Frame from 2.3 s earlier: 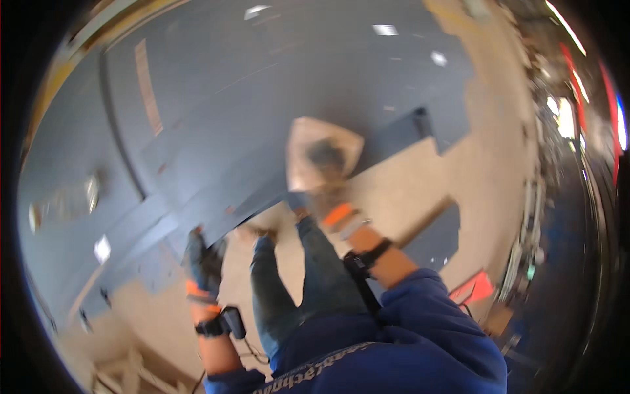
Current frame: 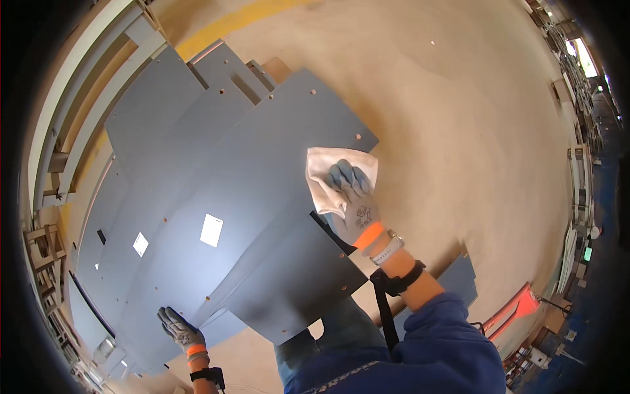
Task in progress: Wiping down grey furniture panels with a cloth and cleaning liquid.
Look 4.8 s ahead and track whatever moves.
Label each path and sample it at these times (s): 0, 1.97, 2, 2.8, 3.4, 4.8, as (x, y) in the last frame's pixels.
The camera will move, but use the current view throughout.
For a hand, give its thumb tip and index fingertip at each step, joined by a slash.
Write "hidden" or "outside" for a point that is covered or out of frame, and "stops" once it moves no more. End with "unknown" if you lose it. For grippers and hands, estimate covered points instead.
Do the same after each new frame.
beige wiping cloth: (340, 179) (157, 379) (158, 382) (256, 340) (181, 286) (215, 344)
long grey furniture panel: (224, 229) (224, 229) (224, 229) (224, 229) (159, 204) (203, 271)
left hand: (182, 325)/(163, 308) (187, 376)/(188, 373) (185, 379)/(185, 377) (173, 339)/(161, 324) (105, 358)/(94, 344) (128, 322)/(129, 320)
right hand: (332, 198)/(327, 165) (159, 384)/(156, 375) (157, 381)/(158, 376) (267, 337)/(260, 330) (191, 265)/(183, 273) (219, 318)/(207, 315)

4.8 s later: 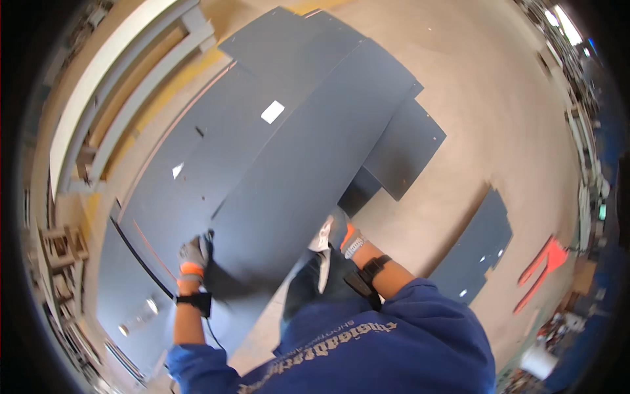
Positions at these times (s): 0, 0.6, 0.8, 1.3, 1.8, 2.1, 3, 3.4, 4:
beige wiping cloth: (323, 242) (354, 240) (353, 233) (327, 212) (303, 220) (305, 194) (313, 108) (225, 201) (168, 299)
long grey furniture panel: (295, 187) (290, 183) (296, 182) (255, 229) stops
left hand: (206, 236)/(203, 240) (211, 209)/(207, 214) (213, 207)/(208, 213) (136, 225)/(135, 222) (234, 282)/(213, 286) (234, 282)/(212, 286) (240, 272)/(214, 280) (236, 284)/(213, 284) (200, 340)/(202, 326)
right hand: (332, 204)/(319, 203) (373, 220)/(356, 222) (373, 213)/(355, 215) (340, 184)/(322, 197) (315, 204)/(300, 214) (314, 187)/(301, 192) (305, 133)/(307, 111) (238, 216)/(220, 200) (176, 310)/(162, 301)

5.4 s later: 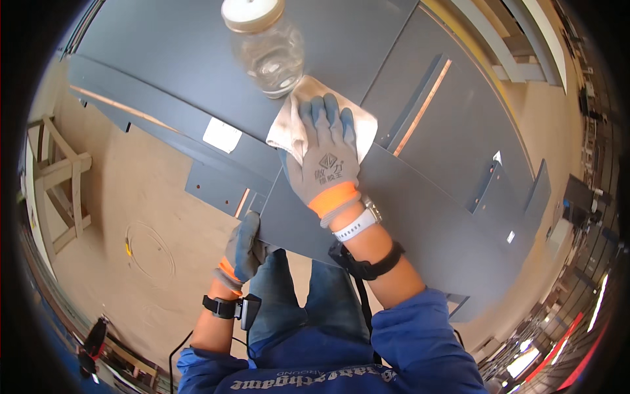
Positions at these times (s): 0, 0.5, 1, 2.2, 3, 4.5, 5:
beige wiping cloth: (321, 122) (317, 150) (440, 143) (312, 133) (318, 129) (319, 143) (307, 238)
long grey furniture panel: (423, 227) (423, 227) (423, 227) (423, 227) (423, 227) (431, 215) (412, 217)
left hand: (250, 213)/(271, 215) (256, 219)/(265, 229) (255, 222)/(253, 239) (264, 221)/(262, 236) (262, 218)/(260, 235) (226, 206)/(278, 201) (220, 201)/(272, 208)
right hand: (288, 162)/(305, 115) (275, 187)/(297, 143) (473, 177)/(461, 143) (286, 170)/(301, 122) (288, 161)/(303, 116) (295, 193)/(289, 152) (287, 265)/(289, 235)

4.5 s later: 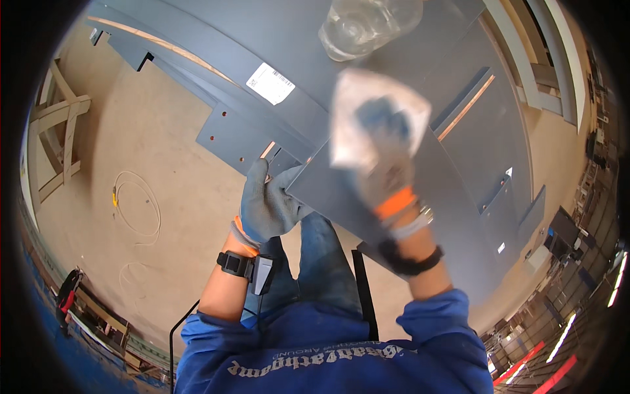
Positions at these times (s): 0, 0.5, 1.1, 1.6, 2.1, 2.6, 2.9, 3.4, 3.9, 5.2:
beige wiping cloth: (377, 118) (333, 210) (339, 215) (376, 233) (380, 231) (343, 210) (443, 278) (416, 258) (453, 211) (475, 220)
long grey furniture panel: (438, 212) (420, 211) (419, 208) (420, 203) stops
left hand: (258, 160)/(313, 165) (252, 154)/(306, 172) (262, 147)/(302, 178) (293, 169)/(296, 164) (316, 163)/(308, 152) (295, 130)/(288, 134) (284, 121)/(273, 128) (348, 164)/(349, 121) (377, 192)/(387, 156) (385, 200)/(395, 165)
right hand: (338, 161)/(343, 118) (305, 235)/(316, 203) (301, 226)/(319, 203) (339, 238)/(363, 220) (343, 239)/(373, 223) (314, 230)/(338, 206) (426, 271)/(441, 268) (394, 269)/(410, 251) (442, 220)/(458, 201) (459, 223)/(477, 210)

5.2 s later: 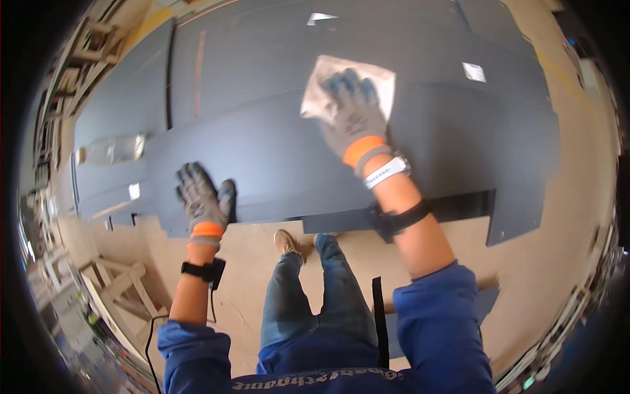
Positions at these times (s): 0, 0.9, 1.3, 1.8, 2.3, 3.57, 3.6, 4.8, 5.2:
beige wiping cloth: (348, 91) (167, 205) (331, 185) (387, 175) (542, 169) (561, 162) (553, 162) (547, 170) (524, 109)
left hand: (227, 183)/(192, 163) (154, 223)/(168, 209) (169, 210)/(182, 206) (240, 193)/(214, 157) (340, 194)/(354, 141) (483, 189)/(497, 133) (483, 192)/(496, 135) (480, 192)/(493, 143) (483, 184)/(493, 141)
right hand: (330, 118)/(334, 82) (166, 224)/(158, 203) (308, 211)/(317, 175) (360, 200)/(368, 163) (528, 172)/(532, 160) (564, 177)/(560, 164) (556, 173)/(554, 160) (541, 181)/(550, 161) (515, 119)/(513, 101)

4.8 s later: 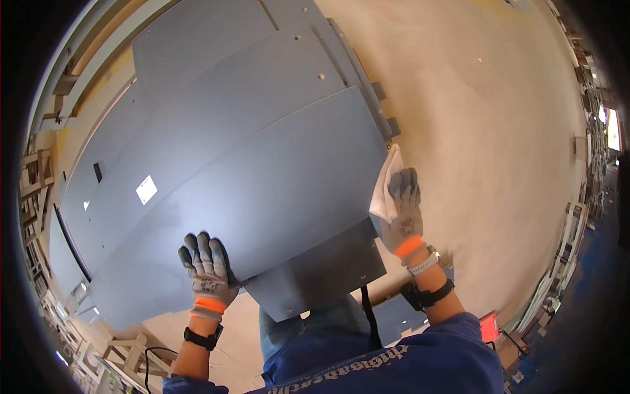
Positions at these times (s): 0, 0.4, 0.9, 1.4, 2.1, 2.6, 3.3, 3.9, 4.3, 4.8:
beige wiping cloth: (388, 185) (288, 125) (369, 102) (166, 242) (175, 289) (404, 203) (213, 282) (128, 316) (138, 342) (184, 322)
long grey furniture panel: (231, 207) (231, 207) (231, 207) (231, 207) (214, 196) (214, 194) (169, 252) (146, 265) stops
left hand: (242, 276)/(209, 240) (237, 272)/(211, 236) (247, 275)/(219, 234) (206, 327)/(208, 319) (148, 302)/(155, 293) (146, 300)/(148, 290) (154, 302)/(165, 291) (139, 345)/(140, 337) (129, 343)/(130, 338) (102, 283)/(93, 270)
right hand: (378, 206)/(389, 170) (259, 164)/(260, 130) (357, 110)/(366, 89) (169, 265)/(159, 243) (179, 310)/(164, 291) (409, 191)/(406, 177) (210, 294)/(202, 272) (136, 331)/(125, 317) (130, 336)/(134, 332) (180, 314)/(180, 306)

